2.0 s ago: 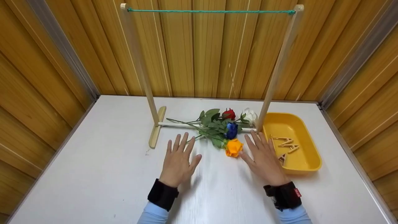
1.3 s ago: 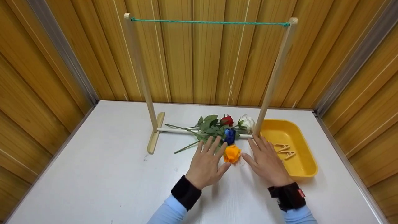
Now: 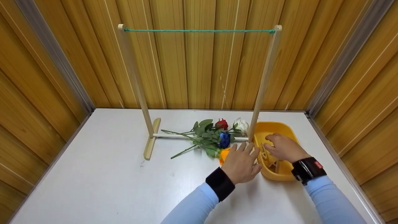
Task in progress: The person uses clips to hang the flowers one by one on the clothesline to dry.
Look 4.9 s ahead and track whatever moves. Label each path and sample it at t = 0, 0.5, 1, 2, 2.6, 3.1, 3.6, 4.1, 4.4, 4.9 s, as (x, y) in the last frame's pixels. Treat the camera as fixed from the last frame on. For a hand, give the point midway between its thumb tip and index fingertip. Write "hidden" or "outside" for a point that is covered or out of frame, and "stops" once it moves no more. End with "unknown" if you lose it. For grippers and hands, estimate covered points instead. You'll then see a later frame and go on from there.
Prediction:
beige clothespin: (265, 152) (265, 150) hidden hidden (261, 141) (244, 140) (233, 145) (229, 150) (231, 149) (235, 147)
left hand: (264, 159) (266, 159) (265, 159) (253, 155) (244, 152) (232, 149) (234, 151) (236, 154) (232, 152) (209, 145)
right hand: (268, 144) (264, 152) (264, 157) (265, 156) (265, 147) (247, 146) (236, 151) (231, 156) (234, 154) (238, 152)

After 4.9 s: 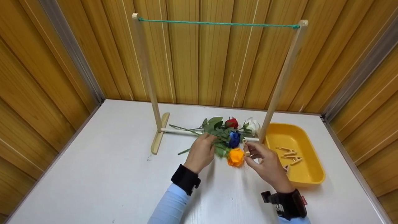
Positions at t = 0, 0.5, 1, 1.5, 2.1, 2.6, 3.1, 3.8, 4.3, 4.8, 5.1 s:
orange rose: (221, 149) (221, 149) (223, 148) (225, 146) (232, 139) (237, 150) (234, 159) (232, 162) stops
beige clothespin: (246, 148) (247, 148) (248, 148) (249, 148) (253, 146) (254, 144) (250, 147) stops
left hand: (218, 144) (209, 141) (211, 140) (212, 136) (217, 137) (222, 148) (222, 160) (220, 163) (203, 161) (195, 164) (196, 166)
right hand: (248, 154) (249, 153) (249, 153) (251, 152) (253, 151) (255, 149) (252, 152) stops

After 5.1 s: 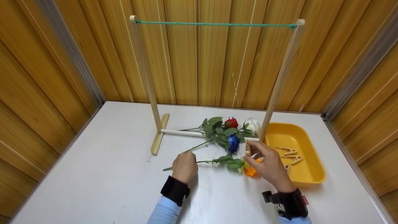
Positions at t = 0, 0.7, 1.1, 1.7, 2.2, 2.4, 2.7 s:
orange rose: (229, 162) (228, 158) (228, 156) (232, 149) (240, 145) (244, 142) (249, 135)
beige clothespin: (248, 149) (247, 148) (248, 148) (255, 143) (266, 132) (274, 120) (284, 98)
left hand: (196, 166) (196, 160) (201, 153) (221, 134) (240, 128) (246, 120) (257, 111)
right hand: (249, 153) (249, 153) (249, 153) (254, 150) (266, 138) (273, 127) (284, 106)

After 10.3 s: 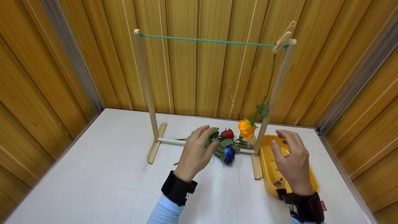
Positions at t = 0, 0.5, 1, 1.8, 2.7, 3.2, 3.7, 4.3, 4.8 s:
pale pink clothespin: (279, 182) (279, 182) (279, 182) (279, 182) (276, 181) (274, 176) (271, 170) (255, 169) (254, 168)
left hand: (218, 137) (221, 150) (230, 157) (250, 171) (265, 185) (264, 184) (263, 174) (261, 170) (259, 167)
right hand: (279, 139) (273, 154) (280, 158) (286, 165) (276, 182) (274, 178) (274, 164) (259, 166) (254, 169)

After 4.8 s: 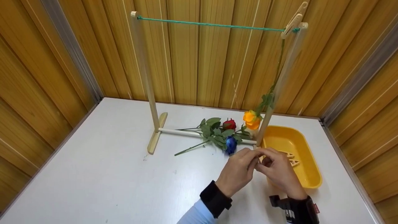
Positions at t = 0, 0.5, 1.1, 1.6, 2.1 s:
left hand: (262, 159) (261, 158) (235, 147) (226, 143) (225, 145)

